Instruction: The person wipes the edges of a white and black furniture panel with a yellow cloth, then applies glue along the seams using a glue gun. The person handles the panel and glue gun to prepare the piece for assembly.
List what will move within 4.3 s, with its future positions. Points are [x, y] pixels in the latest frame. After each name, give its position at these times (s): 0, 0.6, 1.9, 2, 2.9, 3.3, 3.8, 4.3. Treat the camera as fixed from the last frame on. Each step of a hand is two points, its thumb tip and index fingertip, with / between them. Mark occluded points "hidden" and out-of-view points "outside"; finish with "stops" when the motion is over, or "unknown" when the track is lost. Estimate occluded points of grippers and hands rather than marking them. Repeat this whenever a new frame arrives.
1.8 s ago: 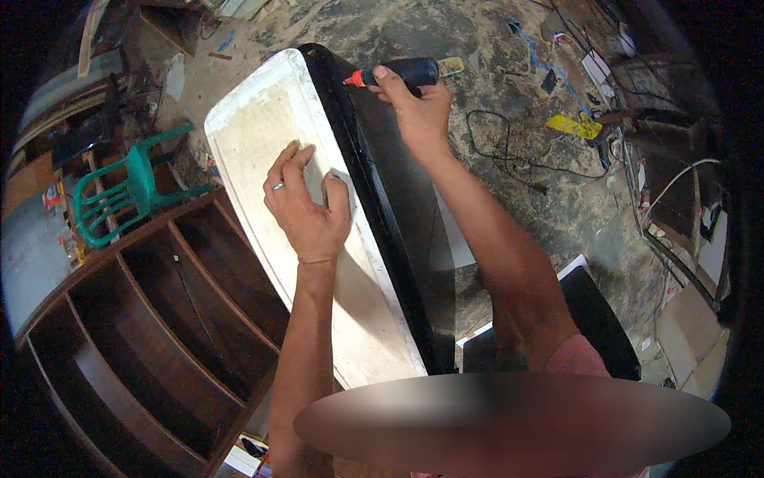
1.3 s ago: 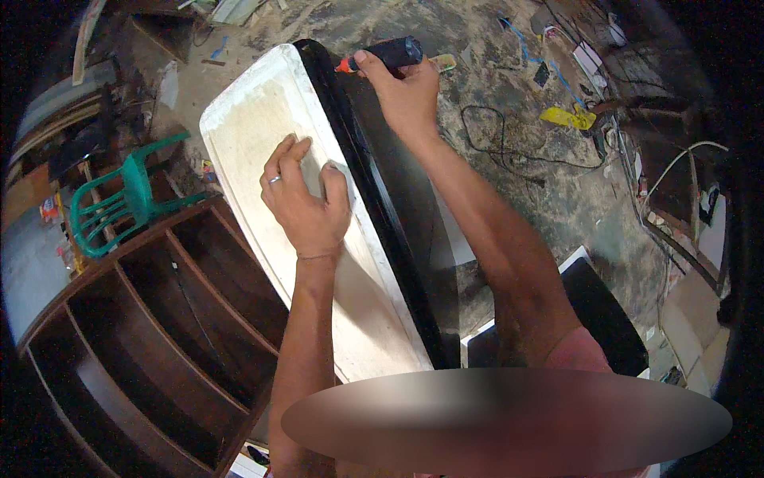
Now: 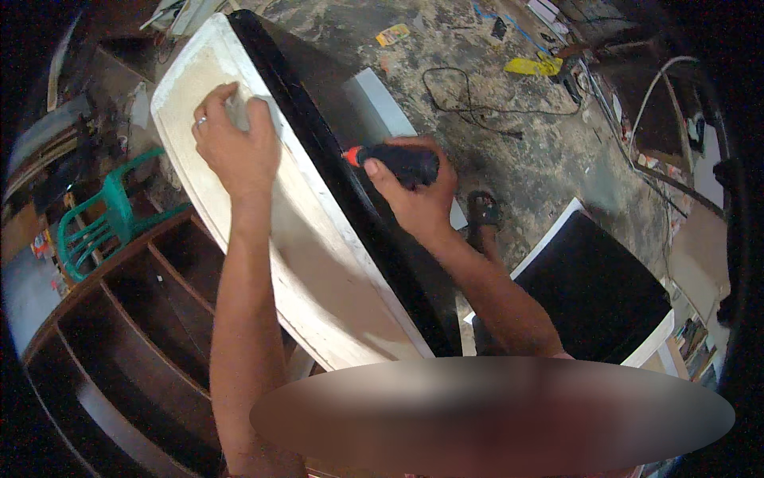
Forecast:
black glue bottle with red nozzle: [396, 163] [467, 322] [524, 391] [516, 398] [472, 375] [455, 380] [456, 384] [466, 392]
small pale yellow cloth: [238, 112] [250, 142] [372, 400] [374, 395] [393, 324] [396, 334] stops
left hand: [254, 100]/[233, 87] [269, 138]/[251, 111] [376, 395]/[379, 385] [361, 396]/[365, 387] [398, 323]/[415, 312] [405, 329]/[424, 322] stops
right hand: [366, 164]/[390, 145] [447, 325]/[465, 309] [528, 391]/[521, 383] [520, 397]/[513, 390] [463, 374]/[477, 363] [449, 375]/[465, 370] [447, 378]/[464, 375] [461, 389]/[474, 380]

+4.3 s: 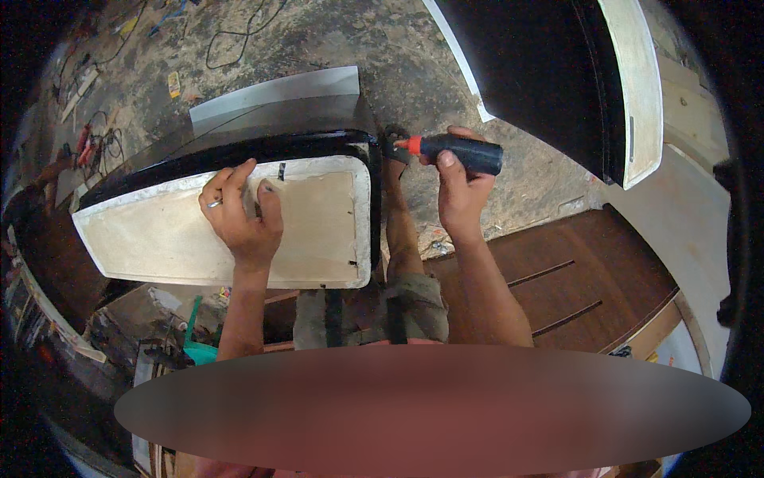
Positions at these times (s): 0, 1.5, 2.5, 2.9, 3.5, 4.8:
black glue bottle with red nozzle: [456, 152] [428, 120] [426, 154] [428, 157] [414, 223] [458, 268]
small pale yellow cloth: [252, 197] [249, 197] [238, 193] [236, 192] [233, 188] hidden
left hand: [263, 186]/[252, 164] [257, 188]/[248, 163] [249, 185]/[239, 160] [248, 184]/[238, 159] [247, 180]/[238, 155] [199, 275]/[192, 253]
right hand: [433, 155]/[450, 131] [403, 126]/[411, 106] [402, 155]/[420, 133] [403, 159]/[421, 141] [394, 220]/[411, 207] [470, 270]/[452, 260]

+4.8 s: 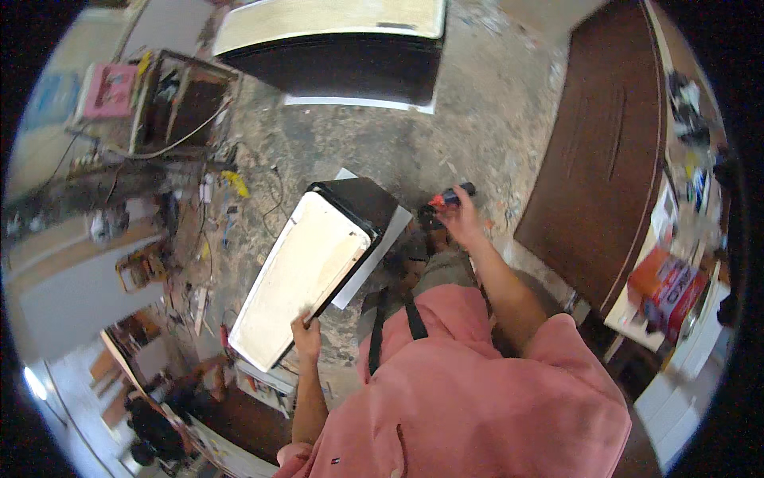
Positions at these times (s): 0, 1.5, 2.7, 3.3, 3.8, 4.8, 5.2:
black glue bottle with red nozzle: [452, 195] [440, 288] [415, 246] [412, 236] [394, 261] [306, 351] [284, 372]
small pale yellow cloth: hidden hidden [302, 287] [302, 289] [303, 288] [312, 274] [314, 263]
left hand: [314, 321]/[306, 312] [291, 381]/[291, 374] [301, 286]/[306, 270] [308, 289]/[307, 273] [308, 289]/[309, 273] [318, 282]/[319, 263] [320, 274]/[320, 252]
right hand: [457, 187]/[446, 195] [443, 281]/[433, 287] [410, 243]/[410, 240] [406, 233]/[407, 229] [385, 255]/[392, 256] [301, 344]/[311, 345] [276, 366]/[287, 368]

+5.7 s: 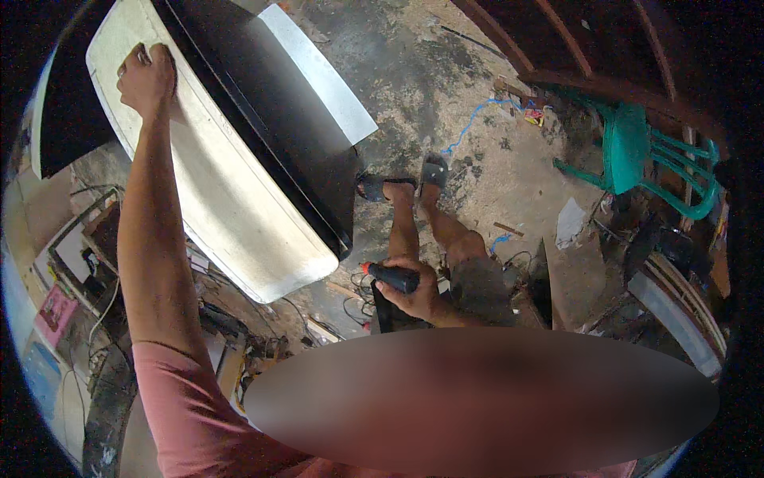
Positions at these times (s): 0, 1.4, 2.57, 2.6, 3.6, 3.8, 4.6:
black glue bottle with red nozzle: [393, 276] [377, 219] [377, 257] [376, 255] [370, 267] [355, 278] [375, 315]
left hand: [157, 46]/[138, 45] [192, 141]/[174, 115] [186, 129]/[166, 105] [187, 129]/[166, 104] [189, 125]/[170, 100] [191, 123]/[169, 99] [192, 117]/[172, 95]
right hand: [380, 286]/[388, 266] [357, 227]/[368, 206] [359, 256]/[377, 242] [359, 255]/[376, 241] [356, 261]/[374, 254] [339, 271]/[359, 264] [388, 324]/[382, 316]

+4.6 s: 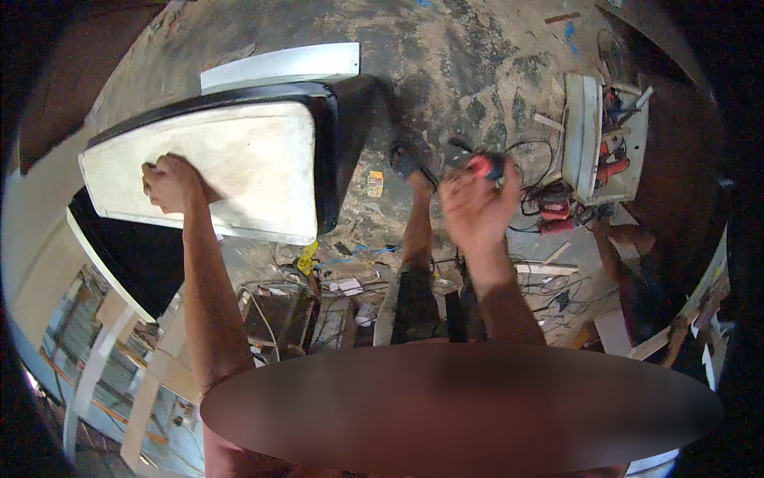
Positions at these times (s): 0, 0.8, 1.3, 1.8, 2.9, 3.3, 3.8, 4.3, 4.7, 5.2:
black glue bottle with red nozzle: [480, 166] [396, 124] [392, 122] [375, 198] [562, 268] [544, 206] [538, 217] [506, 279] [484, 270] [482, 290]
left hand: [160, 159]/[146, 165] [161, 145]/[144, 143] [165, 140]/[147, 136] [167, 135]/[148, 133] [315, 306]/[313, 304] [377, 320]/[381, 319] [370, 302]/[376, 301] [320, 319]/[327, 317] [350, 298]/[355, 295] [360, 322]/[366, 316]
right hand: [508, 166]/[488, 159] [369, 124]/[382, 109] [366, 115]/[380, 104] [348, 199]/[371, 182] [569, 261]/[553, 260] [542, 195]/[532, 205] [532, 210]/[525, 211] [493, 274]/[497, 272] [466, 269]/[475, 259] [462, 292]/[480, 280]

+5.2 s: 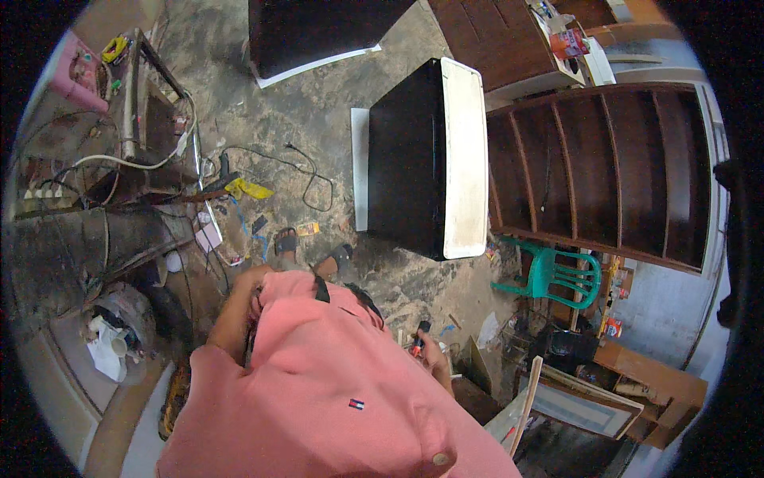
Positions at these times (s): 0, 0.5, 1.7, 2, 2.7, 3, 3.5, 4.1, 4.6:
black glue bottle with red nozzle: [420, 338] [400, 351] [441, 357] [440, 363] [519, 277] [532, 208] [505, 87] [497, 39] outside
left hand: [281, 278]/[278, 280] [264, 209]/[264, 215] [446, 248]/[450, 234] [456, 214]/[456, 195] [439, 201]/[426, 199] [439, 203]/[429, 207] [455, 200]/[445, 208] [413, 27]/[400, 25] [413, 1]/[401, 2]
right hand: [420, 330]/[412, 337] [398, 348]/[391, 353] [445, 354]/[437, 355] [438, 361]/[435, 362] [520, 274]/[515, 277] [532, 201]/[529, 205] [505, 87]/[505, 90] [494, 36]/[497, 43] outside

